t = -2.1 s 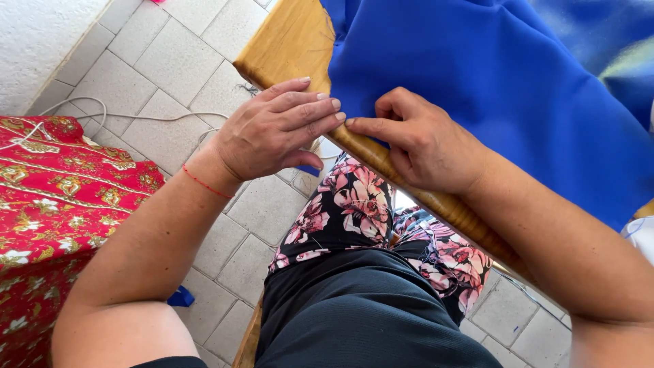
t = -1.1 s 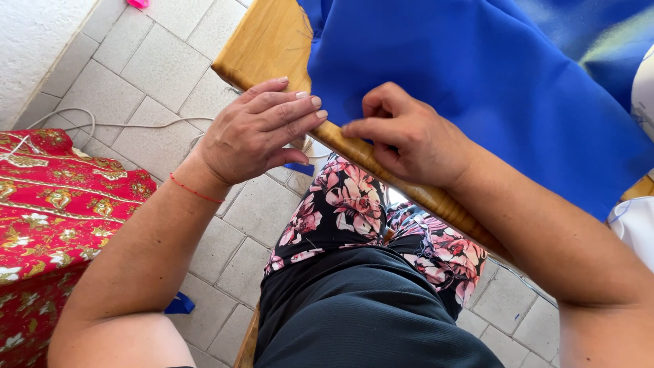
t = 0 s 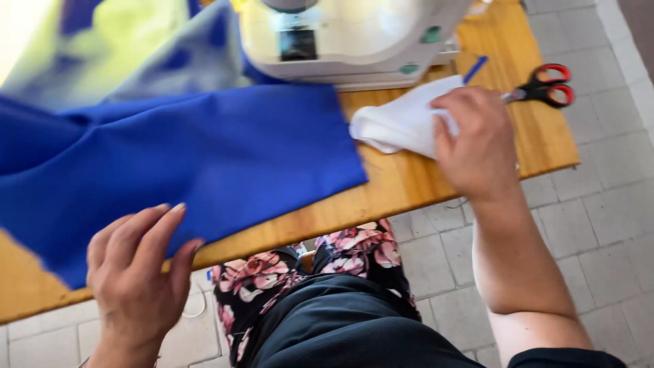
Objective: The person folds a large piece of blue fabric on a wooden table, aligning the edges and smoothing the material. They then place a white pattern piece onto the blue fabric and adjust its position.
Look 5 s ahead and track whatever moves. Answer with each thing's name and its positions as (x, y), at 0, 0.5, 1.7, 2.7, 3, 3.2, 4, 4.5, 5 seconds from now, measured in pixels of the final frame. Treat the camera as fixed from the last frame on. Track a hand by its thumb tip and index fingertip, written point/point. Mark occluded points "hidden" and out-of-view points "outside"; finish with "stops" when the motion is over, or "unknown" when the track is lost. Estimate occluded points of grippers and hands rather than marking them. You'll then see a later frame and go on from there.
white fabric pattern piece: (419, 121) (444, 118) (228, 174) (237, 199) (238, 195) (242, 193) (285, 171) (384, 165) (375, 157)
left hand: (196, 236)/(181, 207) (385, 126)/(372, 98) (116, 173)/(112, 170) (191, 247)/(177, 222) (189, 236)/(200, 228) (183, 233)/(196, 228) (190, 152)/(198, 156) (316, 135)/(300, 138) (271, 197)/(259, 166)
right hand: (437, 118)/(428, 110) (497, 126)/(493, 117) (304, 97)/(300, 95) (316, 204)/(305, 197) (327, 192)/(311, 189) (333, 199)/(320, 179) (372, 160)/(377, 152) (462, 164)/(471, 136) (462, 139)/(464, 124)

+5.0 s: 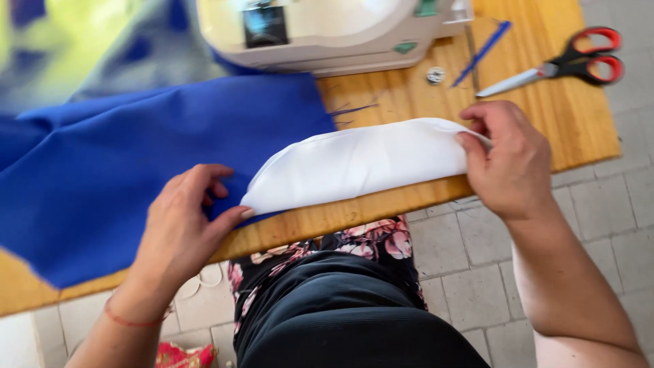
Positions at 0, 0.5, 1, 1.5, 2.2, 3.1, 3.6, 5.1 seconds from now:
white fabric pattern piece: (363, 162) (349, 159) (344, 151) (396, 166) (386, 161) (376, 156) (374, 156) (365, 165)
left hand: (250, 211)/(235, 177) (248, 204)/(231, 208) (392, 198)/(428, 158) (384, 221)/(426, 144) (395, 230)/(460, 174) (390, 233)/(455, 171) (389, 235)/(458, 171) (350, 232)/(415, 183)
right hand: (466, 135)/(468, 118) (448, 130)/(454, 112) (433, 135)/(440, 112) (469, 173)/(480, 137) (483, 170)/(497, 141) (475, 177)/(469, 173) (490, 180)/(483, 174) (463, 183)/(438, 181)

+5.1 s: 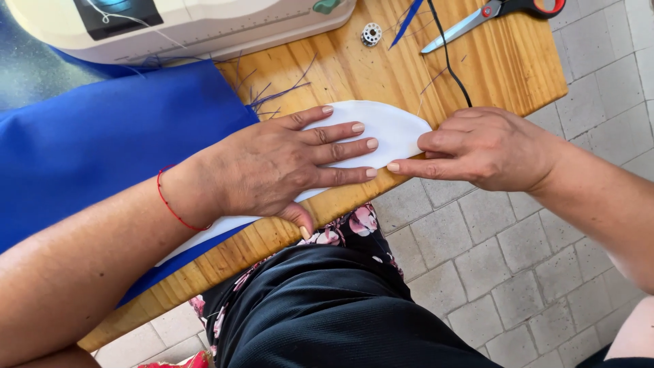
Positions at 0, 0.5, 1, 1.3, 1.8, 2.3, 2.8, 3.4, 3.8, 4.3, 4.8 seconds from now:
white fabric pattern piece: (312, 164) (310, 165) (308, 165) (304, 163) (294, 163) (293, 167) (297, 164) (298, 164) (291, 170) (281, 168) (279, 172)
left hand: (311, 243)/(373, 173) (310, 242)/(369, 177) (311, 243)/(370, 177) (311, 241)/(371, 177) (307, 243)/(365, 179) (279, 247)/(334, 190) (282, 249)/(335, 190) (282, 247)/(334, 191) (281, 248)/(332, 191) (252, 257)/(299, 204) (242, 265)/(289, 207)
right hand: (424, 162)/(398, 167) (425, 157)/(396, 163) (437, 162)/(420, 155) (440, 157)/(426, 153) (382, 163)/(375, 167) (386, 160)/(361, 177) (387, 165)/(376, 172) (417, 158)/(409, 160) (346, 172)/(339, 182) (340, 184)/(323, 191) (335, 195)/(323, 191)

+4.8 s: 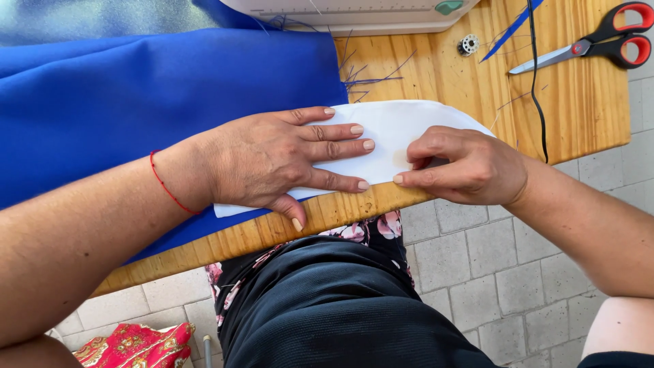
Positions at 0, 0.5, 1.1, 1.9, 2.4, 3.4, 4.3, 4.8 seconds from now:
white fabric pattern piece: (363, 151) (360, 153) (357, 149) (360, 146) (363, 145) (353, 146) (344, 153) (350, 151)
left hand: (307, 231)/(363, 187) (305, 234)/(363, 186) (330, 136)/(307, 122) (332, 114)/(323, 115) (329, 121)/(331, 117) (314, 193)/(341, 142) (307, 197)/(336, 142) (308, 195)/(337, 142)
right hand: (412, 184)/(401, 178) (419, 185)/(409, 178) (418, 181)/(421, 179) (418, 182)/(421, 177) (420, 183)/(420, 177) (432, 180)/(434, 179) (360, 187)/(343, 189) (364, 186)/(372, 182)

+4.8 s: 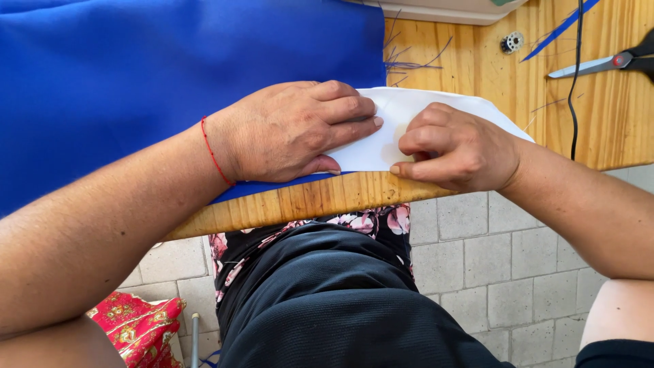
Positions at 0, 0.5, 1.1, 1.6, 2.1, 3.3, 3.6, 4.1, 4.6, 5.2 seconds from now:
white fabric pattern piece: (388, 133) (397, 129) (380, 132) (381, 120) (371, 123) (352, 132) (343, 131) (338, 132) (345, 128) (348, 130)
left hand: (338, 174)/(377, 123) (339, 173)/(379, 121) (335, 175)/(372, 125) (301, 197)/(336, 125) (262, 183)/(308, 135) (252, 174)/(299, 137) (249, 170)/(294, 107) stops
right hand: (398, 170)/(406, 168) (433, 173)/(437, 169) (407, 164)/(391, 166) (341, 173)/(323, 176) (340, 172)/(317, 175) (275, 178)/(253, 184) (269, 178)/(242, 187) (273, 172)/(238, 184) (281, 177)/(256, 177) (279, 179)/(274, 178)

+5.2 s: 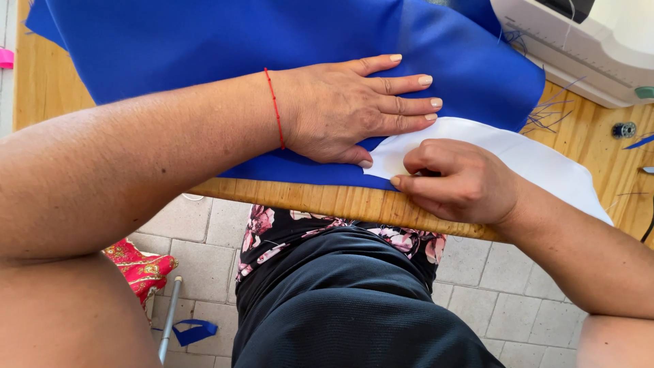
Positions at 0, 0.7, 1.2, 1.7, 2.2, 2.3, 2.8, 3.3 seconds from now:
white fabric pattern piece: (494, 162) (494, 160) (494, 161) (496, 162) (508, 170) (515, 174) (536, 182) (539, 181)
left hand: (365, 166)/(431, 123) (365, 168)/(431, 123) (365, 168)/(431, 122) (365, 167)/(431, 123) (367, 166)/(437, 123) (368, 166)/(447, 121) (365, 252)/(461, 177) (374, 256)/(469, 187)
right hand: (405, 184)/(402, 182) (407, 178)/(383, 180) (402, 176)/(373, 178) (400, 178)/(370, 179) (456, 187)/(437, 182) (474, 193)/(452, 191) (475, 215)/(462, 200) (572, 231)/(564, 221)

